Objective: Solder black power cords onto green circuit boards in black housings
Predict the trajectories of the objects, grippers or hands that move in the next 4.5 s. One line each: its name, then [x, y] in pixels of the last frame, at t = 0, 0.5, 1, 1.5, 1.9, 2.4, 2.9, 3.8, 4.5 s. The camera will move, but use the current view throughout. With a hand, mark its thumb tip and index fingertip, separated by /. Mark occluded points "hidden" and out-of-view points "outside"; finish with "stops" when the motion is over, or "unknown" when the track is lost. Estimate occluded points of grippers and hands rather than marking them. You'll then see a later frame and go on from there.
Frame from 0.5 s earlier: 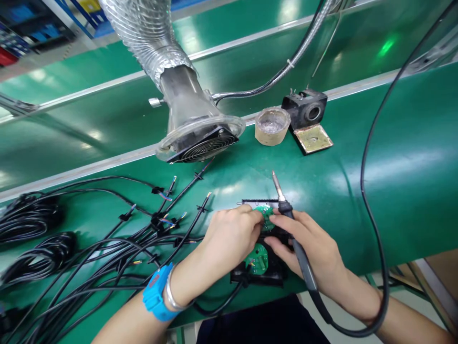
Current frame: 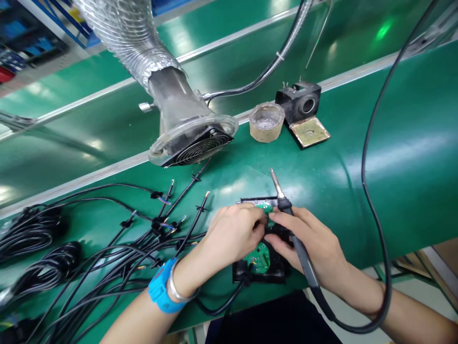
soldering iron: [296, 239] [296, 240] [304, 234] [353, 245] [350, 243] [344, 244] [344, 245] [343, 258] [342, 252]
right hand: [275, 233]/[271, 216] [275, 233]/[270, 217] [280, 232]/[276, 213] [330, 243]/[313, 235] [320, 238]/[302, 234] [316, 240]/[297, 234] [316, 241]/[297, 240] [318, 246]/[300, 249] [318, 244]/[298, 246]

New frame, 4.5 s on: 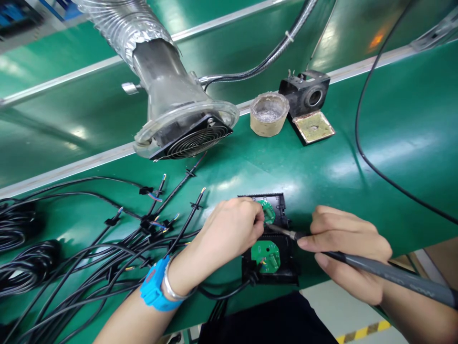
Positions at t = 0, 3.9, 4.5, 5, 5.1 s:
soldering iron: [351, 260] [279, 255] [302, 232] [287, 221] [277, 221]
black housing with green circuit board: [264, 212] [238, 225] [243, 222] [248, 220] [247, 218]
thin black bundled power cord: [107, 177] hidden [61, 223] [81, 215] [95, 201]
right hand: [324, 249]/[303, 251] [254, 247]/[252, 231] [259, 225]/[271, 200] [265, 212]/[262, 193] [266, 210]/[259, 194]

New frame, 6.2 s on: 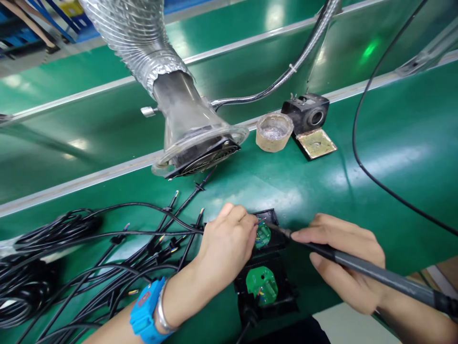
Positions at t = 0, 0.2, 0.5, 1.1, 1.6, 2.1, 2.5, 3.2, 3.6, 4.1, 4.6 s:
soldering iron: [347, 260] [344, 259] [345, 257] [345, 269] [307, 246] [310, 245] [311, 246] [314, 245] [357, 268] [350, 287] [349, 288]
thin black bundled power cord: [140, 204] [141, 203] [142, 203] [143, 204] [143, 206] [150, 206] [149, 208] [150, 208] [154, 204] stops
left hand: [254, 225]/[254, 224] [254, 224]/[256, 224] [254, 224]/[256, 223] [255, 226]/[257, 224] [258, 226]/[262, 222] [256, 225]/[263, 226] [265, 229]/[268, 227] [259, 225]/[263, 227] stops
right hand: [316, 253]/[295, 239] [316, 252]/[294, 241] [317, 251]/[295, 240] [324, 258]/[302, 251] [285, 235]/[276, 215] [287, 236]/[281, 214] [288, 237]/[283, 215] [290, 239]/[284, 215] [322, 250]/[309, 227] [323, 267]/[301, 252] [322, 265]/[300, 252]

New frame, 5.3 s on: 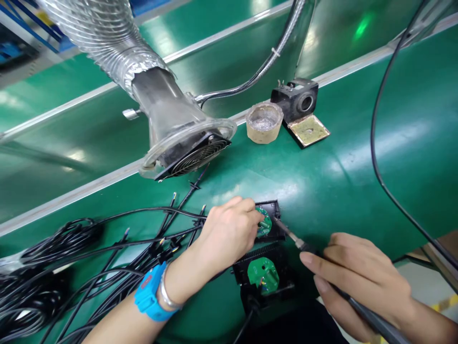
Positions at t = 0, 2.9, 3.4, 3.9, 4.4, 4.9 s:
soldering iron: [347, 298] [281, 260] [316, 251] [346, 269] [331, 264] [330, 266]
black housing with green circuit board: [262, 224] [241, 220] [252, 219] stops
thin black bundled power cord: [147, 208] [134, 202] stops
black power cord with blue and purple leads: [136, 242] hidden [82, 292] [102, 271] [109, 269] [118, 263]
right hand: [321, 268]/[301, 259] [264, 247]/[253, 232] [289, 237]/[277, 220] [312, 251]/[291, 229] [305, 251]/[278, 238] [300, 249]/[273, 240]

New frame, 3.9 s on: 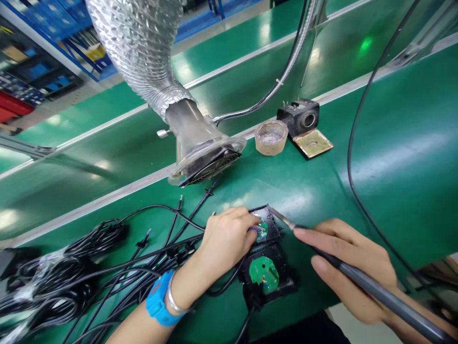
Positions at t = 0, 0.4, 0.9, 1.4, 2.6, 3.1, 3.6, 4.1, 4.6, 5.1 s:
soldering iron: [347, 269] [334, 264] [334, 267] [343, 272] [303, 257] [337, 270] [335, 268] [328, 279] [347, 273] [308, 251]
black power cord with blue and purple leads: [140, 258] [144, 258] [151, 253] [152, 253] [151, 284] [140, 260] [150, 253] [152, 251] [146, 254] [149, 260]
left hand: [250, 228]/[258, 224] [250, 227]/[258, 224] [249, 228]/[259, 225] [249, 227]/[258, 224] [197, 257]/[198, 226] [250, 227]/[259, 221] stops
right hand: [316, 253]/[296, 231] [310, 253]/[285, 239] [306, 252]/[280, 241] [320, 254]/[293, 243] [282, 250]/[274, 232] [306, 249]/[291, 226] [307, 253]/[286, 239] [306, 261]/[284, 252] [318, 256]/[299, 241] [282, 246]/[282, 228]

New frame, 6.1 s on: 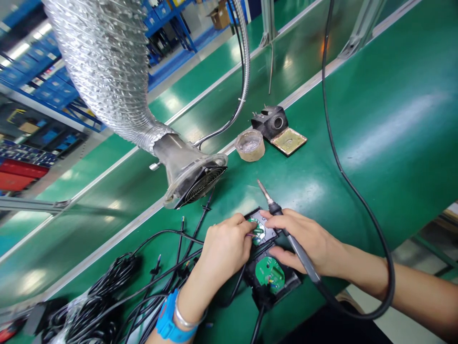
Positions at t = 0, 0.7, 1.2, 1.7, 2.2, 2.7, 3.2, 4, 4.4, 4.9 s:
soldering iron: [295, 245] [293, 256] [321, 279] [323, 288] [322, 277] [389, 324] [364, 319] outside [383, 336] [327, 292]
black power cord with blue and purple leads: [157, 280] [145, 318] outside outside [154, 320] [157, 338] [160, 336] [159, 334] [158, 338] [159, 338]
right hand: [278, 246]/[267, 227] [281, 253]/[267, 239] [291, 282]/[283, 259] [293, 286]/[288, 270] [296, 269]/[284, 261] [362, 313]/[328, 293] [338, 306]/[304, 293] [334, 311]/[304, 312] [349, 309]/[321, 298] [298, 291]/[289, 273]

